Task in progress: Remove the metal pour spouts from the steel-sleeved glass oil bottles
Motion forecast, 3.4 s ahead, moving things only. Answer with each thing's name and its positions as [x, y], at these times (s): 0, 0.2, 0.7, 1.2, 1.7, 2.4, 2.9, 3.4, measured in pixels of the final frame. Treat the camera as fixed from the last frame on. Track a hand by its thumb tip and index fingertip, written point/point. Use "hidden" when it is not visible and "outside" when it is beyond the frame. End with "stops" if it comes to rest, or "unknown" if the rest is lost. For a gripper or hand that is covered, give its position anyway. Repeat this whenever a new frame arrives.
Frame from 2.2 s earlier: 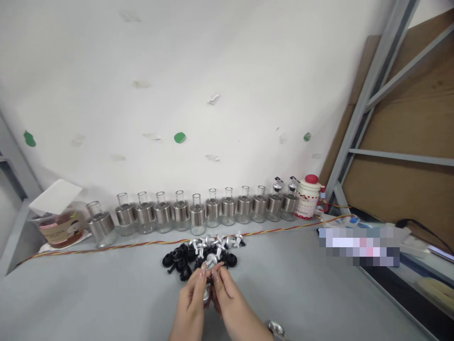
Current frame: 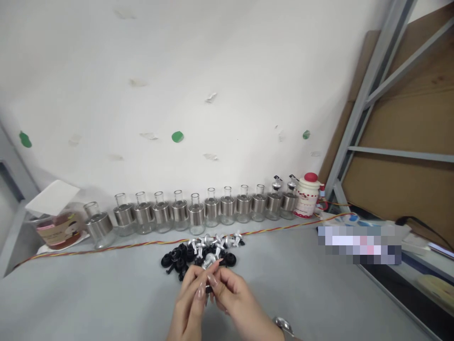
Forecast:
left hand: [203, 283]/[215, 264] [204, 282]/[214, 262] [206, 283]/[217, 265] [200, 273]/[218, 270] [203, 279]/[220, 267] [205, 281]/[218, 269] [208, 281]/[221, 270] [208, 274]/[221, 271]
right hand: [213, 273]/[214, 292] [215, 272]/[214, 290] [214, 272]/[212, 287] [214, 273]/[211, 286] [213, 275]/[207, 287] [212, 276]/[205, 285] [211, 277]/[205, 279] [211, 274]/[204, 282]

